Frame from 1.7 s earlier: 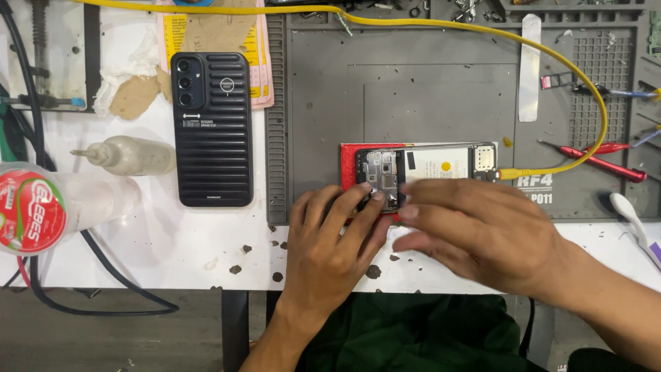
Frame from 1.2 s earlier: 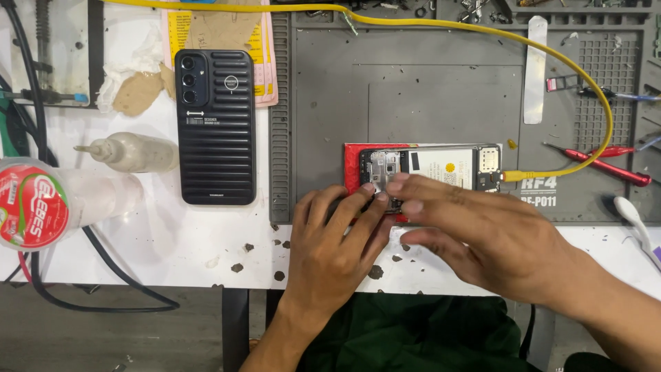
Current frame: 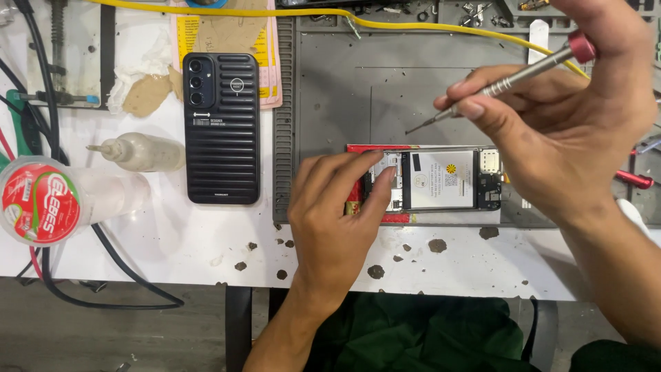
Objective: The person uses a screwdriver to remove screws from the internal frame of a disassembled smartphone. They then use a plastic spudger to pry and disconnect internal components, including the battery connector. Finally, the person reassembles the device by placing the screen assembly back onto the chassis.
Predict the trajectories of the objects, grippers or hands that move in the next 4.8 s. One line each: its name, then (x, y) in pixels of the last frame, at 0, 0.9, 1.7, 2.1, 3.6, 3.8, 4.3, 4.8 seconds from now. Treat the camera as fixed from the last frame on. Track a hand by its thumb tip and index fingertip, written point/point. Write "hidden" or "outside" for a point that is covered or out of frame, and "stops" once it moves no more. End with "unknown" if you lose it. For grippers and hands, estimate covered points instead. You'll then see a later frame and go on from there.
silver screwdriver with red cap: (501, 85) (478, 159) (434, 174) hidden (428, 176) (428, 174) (468, 26) (466, 41)
left hand: (389, 169)/(378, 155) (402, 161)/(400, 166) (411, 208)/(406, 183) (406, 206)/(396, 189) (403, 224)/(396, 199) (403, 224)/(396, 197) (403, 226)/(397, 200) (362, 183)/(357, 173)
right hand: (464, 88)/(548, 3) (439, 167)/(511, 126) (414, 180)/(432, 149) (440, 184)/(413, 167) (429, 191)/(420, 153) (426, 190)/(418, 151) (440, 32)/(494, 1) (430, 49)/outside

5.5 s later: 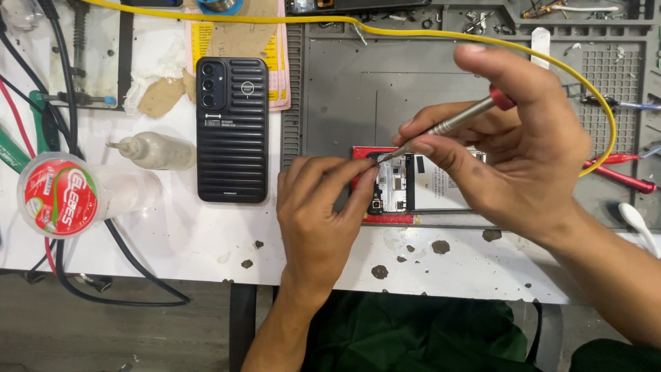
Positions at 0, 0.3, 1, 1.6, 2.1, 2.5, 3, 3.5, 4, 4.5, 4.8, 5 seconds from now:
silver screwdriver with red cap: (446, 125) (431, 153) (410, 175) (392, 181) (393, 191) (420, 190) hidden hidden hidden hidden hidden hidden
left hand: (373, 167)/(369, 162) (371, 165)/(366, 165) (371, 227)/(362, 209) (366, 226)/(364, 210) (367, 224)/(357, 212) (366, 202)/(363, 198) (370, 195)/(367, 198) (378, 202)/(368, 193) (372, 204)/(368, 196) (364, 209)/(366, 199) stops
right hand: (423, 140)/(468, 60) (403, 165)/(428, 120) (384, 186)/(400, 146) (379, 188)/(378, 160) (394, 196)/(395, 173) (407, 206)/(412, 165) (401, 209)/(405, 184) (394, 198)/(389, 173) (400, 194)/(378, 187) (400, 193)/(363, 205) (398, 193)/(360, 202) (395, 195)/(361, 203)

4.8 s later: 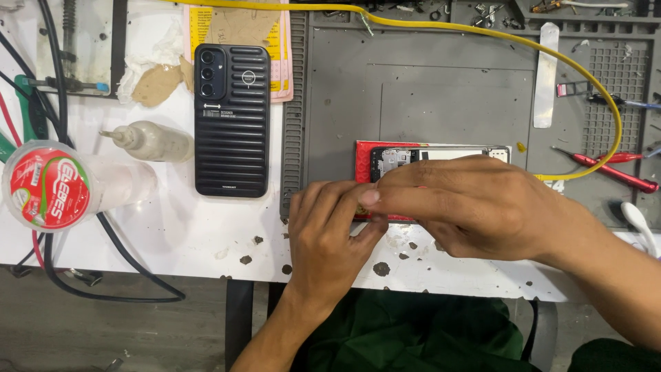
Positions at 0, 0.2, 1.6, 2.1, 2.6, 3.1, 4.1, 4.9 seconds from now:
silver screwdriver with red cap: hidden hidden hidden hidden hidden (420, 170) hidden outside
left hand: (369, 204)/(370, 196) (369, 205)/(371, 197) (396, 207)/(373, 190) (386, 214)/(370, 210) (383, 213)/(373, 220) (383, 212)/(373, 210) (384, 211)/(375, 208) (386, 212)/(381, 206)
right hand: (408, 188)/(371, 196) (405, 190)/(372, 197) (413, 182)/(385, 186) (379, 196)/(382, 175) (368, 205)/(385, 178) (384, 194)/(398, 162) (437, 190)/(383, 180) outside

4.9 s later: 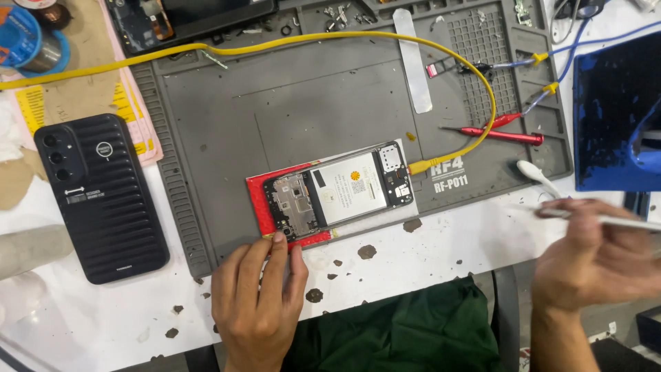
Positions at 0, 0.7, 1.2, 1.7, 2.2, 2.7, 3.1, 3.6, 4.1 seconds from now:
silver screwdriver with red cap: (604, 219) (621, 202) (630, 187) (629, 159) (626, 155) (630, 205) (658, 198) (660, 177) (647, 24)
white and purple toothbrush: (556, 193) (556, 193) (570, 202) (563, 206) (560, 205) (569, 209) (568, 228) (573, 223) (529, 214)
left hand: (291, 242)/(282, 240) (291, 250)/(285, 243) (294, 250)/(283, 244) (292, 239)/(278, 236) (289, 238)/(278, 238) (296, 242)/(281, 244) (295, 242)/(280, 244) (522, 220)/(546, 194) (475, 229)/(483, 213)
right hand: (590, 205)/outside (603, 193)/outside (617, 175)/outside (597, 150)/outside (592, 147)/outside (615, 199)/(623, 200) (656, 187)/(648, 181) outside (621, 12)/outside

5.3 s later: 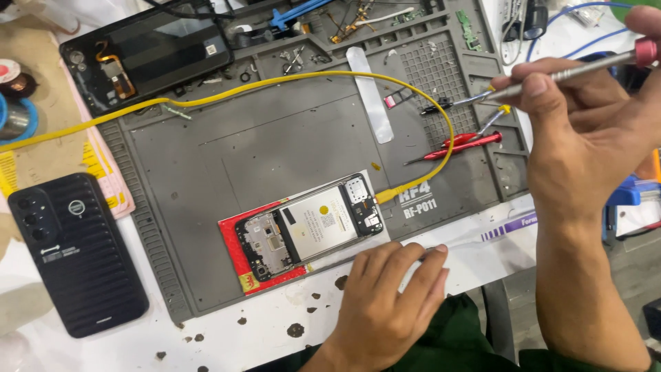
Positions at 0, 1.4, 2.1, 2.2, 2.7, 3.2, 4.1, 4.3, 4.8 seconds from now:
silver screwdriver with red cap: (563, 75) (238, 156) (250, 173) (252, 178) (262, 208) (265, 206) (275, 226) (270, 235) (255, 263)
left hand: (442, 265)/(441, 252) (190, 189)/(194, 180) (230, 229)/(220, 240) (224, 236)/(214, 239) (219, 253)/(205, 258) (219, 250)/(207, 254) (212, 247)/(207, 258) (212, 251)/(207, 260) (225, 319)/(229, 287)
right hand: (535, 64)/(613, 29) (223, 168)/(229, 123) (228, 180)/(236, 114) (233, 182)/(244, 123) (248, 202)/(270, 159) (249, 200)/(273, 161) (259, 235)/(291, 191) (253, 240)/(281, 211) (235, 303)/(217, 285)

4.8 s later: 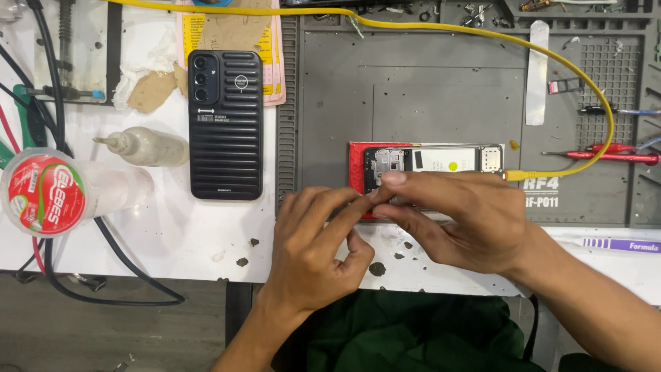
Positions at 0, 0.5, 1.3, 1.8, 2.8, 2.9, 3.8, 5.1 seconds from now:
silver screwdriver with red cap: (430, 174) (395, 196) hidden hidden hidden hidden (437, 52) (462, 94)
left hand: (345, 227)/(370, 197) (343, 229)/(366, 199) (341, 225)/(355, 204) (340, 225)/(357, 207) (338, 229)/(353, 217) (338, 227)/(362, 201) (341, 224)/(359, 204) (381, 144)/(378, 143)
right hand: (377, 211)/(395, 179) (377, 201)/(389, 175) (351, 222)/(370, 194) (363, 231)/(350, 198) (383, 207)/(344, 208) (383, 198)/(358, 210) (414, 50)/(468, 16) (429, 96)/(501, 23)

